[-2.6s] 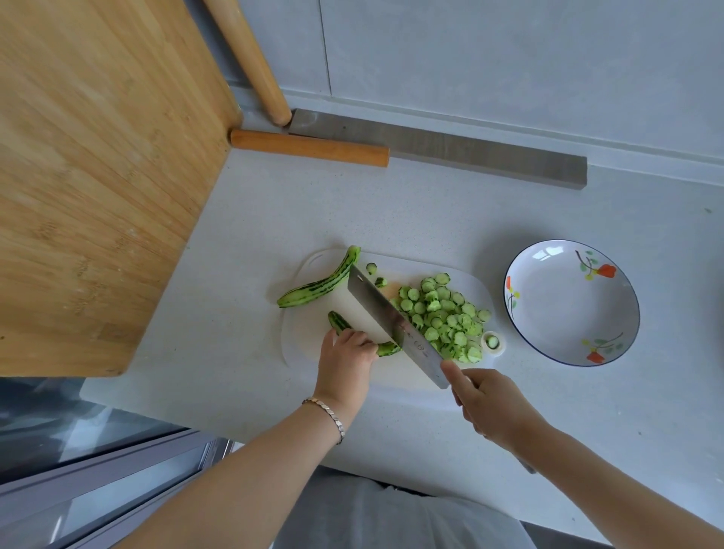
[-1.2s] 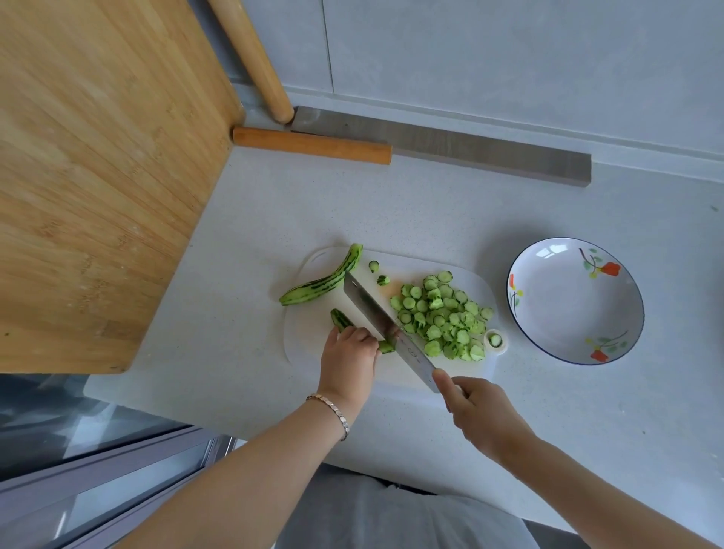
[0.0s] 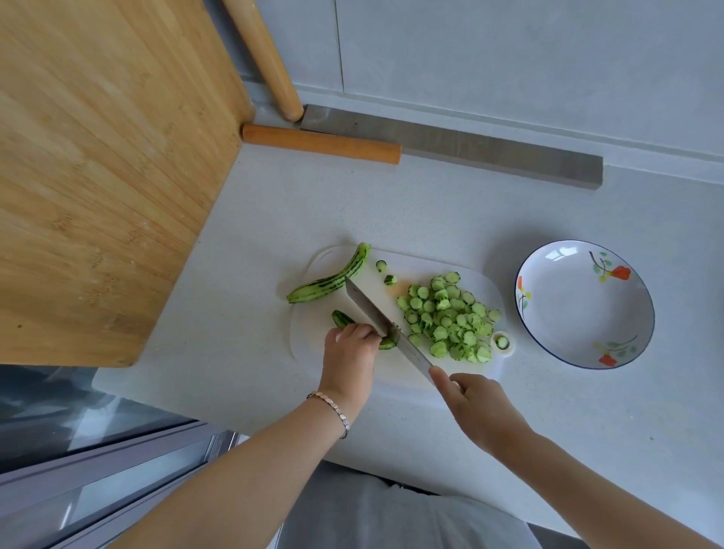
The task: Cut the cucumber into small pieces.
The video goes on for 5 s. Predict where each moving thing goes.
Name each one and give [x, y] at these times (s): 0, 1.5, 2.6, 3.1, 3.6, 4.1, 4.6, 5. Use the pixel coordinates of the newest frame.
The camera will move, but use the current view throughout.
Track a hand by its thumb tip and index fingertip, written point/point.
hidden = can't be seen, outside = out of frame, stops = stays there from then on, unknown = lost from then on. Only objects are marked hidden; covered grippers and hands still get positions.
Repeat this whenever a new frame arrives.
steel cleaver: [393, 333] [400, 323] [400, 325] [396, 325] [395, 323] [402, 319] [401, 322] [399, 326]
left hand: [361, 369]/[375, 354] [359, 371]/[371, 359] [367, 359]/[372, 356] [363, 363]/[373, 356] [356, 364]/[372, 351] [363, 355]/[370, 351] [375, 357]/[377, 354] [374, 356]/[377, 352]
right hand: [431, 368]/[467, 402] [436, 360]/[460, 398] [434, 363]/[457, 400] [430, 365]/[456, 402] [431, 365]/[452, 405] [430, 359]/[448, 400] [436, 361]/[455, 403] [433, 366]/[459, 404]

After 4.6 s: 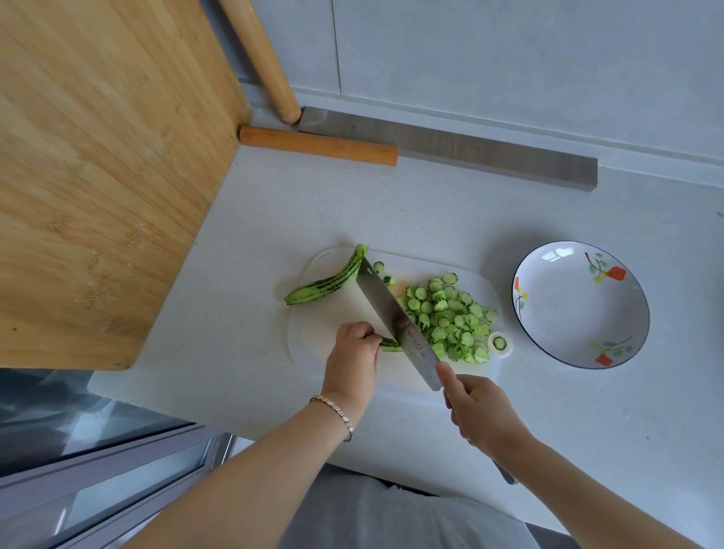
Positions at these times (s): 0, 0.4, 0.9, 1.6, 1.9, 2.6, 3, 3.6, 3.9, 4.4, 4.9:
steel cleaver: [399, 324] [397, 328] [403, 321] [402, 321] [393, 326] [430, 323] [438, 361] [452, 354] [441, 369] [443, 367] [459, 359]
left hand: [374, 358]/[375, 355] [373, 358]/[375, 354] [359, 364]/[372, 351] [358, 359]/[367, 356] [361, 358]/[369, 355] [362, 315]/[361, 304] [442, 363]/[430, 300] [462, 328]/[456, 268] [447, 297]/[439, 257] [474, 347]/[469, 290] [418, 261]/[418, 252]
right hand: [434, 363]/[454, 404] [432, 367]/[458, 406] [436, 363]/[453, 404] [436, 362]/[455, 402] [425, 366]/[449, 403] [481, 367]/[523, 401] [472, 391]/[497, 383] [523, 398]/[531, 384] [505, 378]/[533, 398] [484, 369]/[513, 387] [516, 388]/[547, 392]

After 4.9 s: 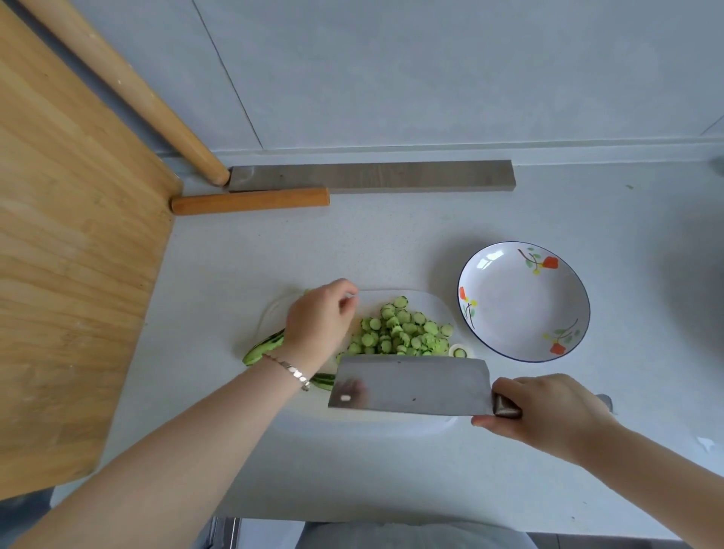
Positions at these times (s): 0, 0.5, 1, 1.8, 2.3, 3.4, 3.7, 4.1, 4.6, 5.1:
steel cleaver: [412, 386] [375, 356] [376, 368] [350, 367] [349, 361] [346, 369] [346, 369] [348, 369] [348, 363] [342, 372]
short striped green cucumber: [320, 380] [330, 384] [320, 390] [336, 392] stops
left hand: [357, 297]/[357, 288] [321, 419]/[326, 388] [313, 407]/[319, 390] [330, 418]/[337, 405] [327, 420]/[337, 403] [327, 420]/[335, 407] [326, 419]/[334, 407] [329, 413]/[336, 400] [327, 415]/[332, 409] [326, 416]/[333, 406]
right hand: [465, 406]/[501, 398] [421, 383]/[444, 423] [417, 396]/[438, 441] [389, 392]/[419, 432] [390, 391]/[416, 429] [386, 399]/[414, 435] [383, 400]/[411, 435] [389, 401]/[415, 440] [389, 395]/[416, 434] [379, 403]/[407, 437]

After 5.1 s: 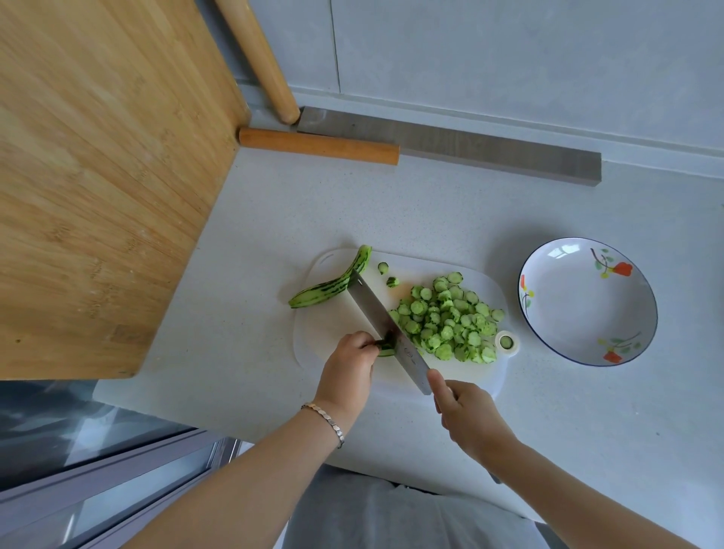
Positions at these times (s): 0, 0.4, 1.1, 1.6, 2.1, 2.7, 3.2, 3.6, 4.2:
left hand: [361, 372]/[371, 365] [362, 365]/[373, 359] [367, 362]/[372, 361] [367, 364]/[372, 363] [366, 357]/[375, 353] [367, 365]/[375, 361] [368, 362]/[373, 360] stops

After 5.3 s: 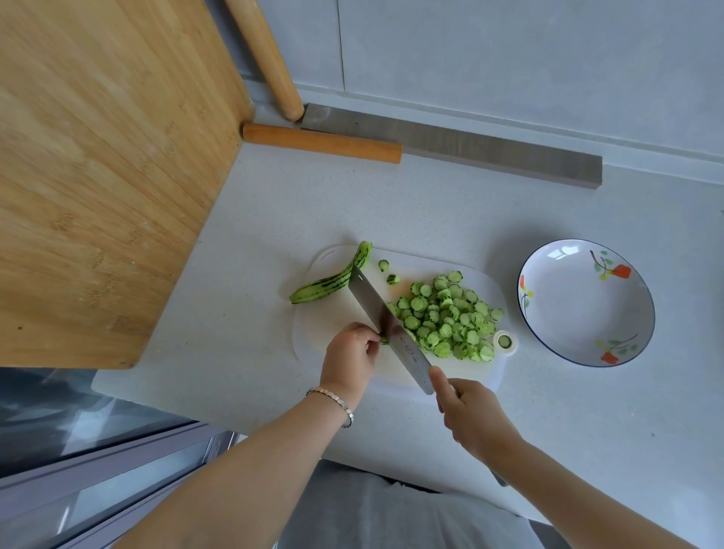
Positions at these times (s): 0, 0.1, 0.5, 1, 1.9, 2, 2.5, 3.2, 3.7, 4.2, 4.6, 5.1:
steel cleaver: [393, 331] [391, 333] [403, 328] [402, 328] [412, 322] [421, 309] [452, 316] [438, 362] [460, 320] [431, 316] [413, 329] [425, 328]
short striped green cucumber: [384, 338] [383, 339] [387, 338] [388, 339] [377, 329] [366, 308] [379, 278] stops
long curved striped green cucumber: [337, 281] [337, 281] [337, 281] [337, 281] [337, 281] [337, 281] [337, 281] [337, 281] [340, 275] [313, 303] [303, 326] [329, 333]
left hand: [371, 343]/[377, 343] [372, 343]/[377, 343] [377, 339]/[383, 337] [375, 340]/[383, 337] [381, 338]/[378, 330] [367, 316]/[367, 308] [353, 253]/[356, 243] [460, 329]/[454, 275] [354, 258]/[345, 246] [322, 305]/[316, 292] [311, 336]/[309, 316] [344, 336]/[334, 322]
right hand: [427, 368]/[450, 407] [424, 369]/[447, 408] [439, 369]/[455, 413] [438, 368]/[456, 412] [447, 366]/[463, 410] [456, 356]/[469, 401] [491, 355]/[527, 393] [504, 374]/[536, 393] [512, 364]/[543, 383] [474, 356]/[491, 401] [447, 364]/[462, 408] [456, 368]/[468, 415]

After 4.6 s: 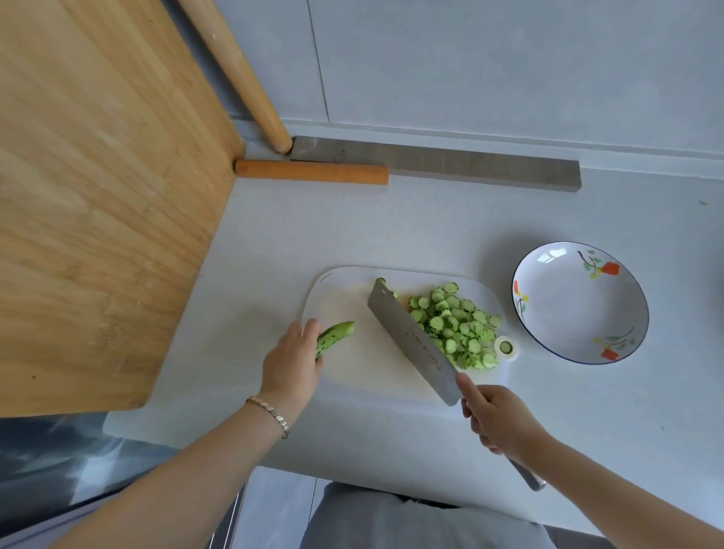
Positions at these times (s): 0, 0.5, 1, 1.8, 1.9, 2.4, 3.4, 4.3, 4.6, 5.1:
steel cleaver: [415, 343] [426, 341] [427, 343] [398, 350] [394, 346] [386, 348] [388, 341] stops
long curved striped green cucumber: [308, 350] [334, 354] [346, 361] stops
left hand: [316, 359]/[313, 339] [349, 356]/[337, 344] [335, 378]/[361, 355] [355, 397]/[367, 380] [356, 397]/[368, 379] [359, 397]/[371, 378] [362, 403]/[377, 382] [365, 402]/[378, 384] [362, 390]/[376, 376] [359, 399]/[375, 382]
right hand: [451, 375]/[470, 417] [460, 378]/[476, 424] [464, 385]/[483, 429] [441, 383]/[465, 428] [437, 380]/[461, 425] [425, 382]/[458, 420] [429, 372]/[458, 409] [425, 371]/[454, 408] [421, 377]/[450, 412] [424, 372]/[448, 412]

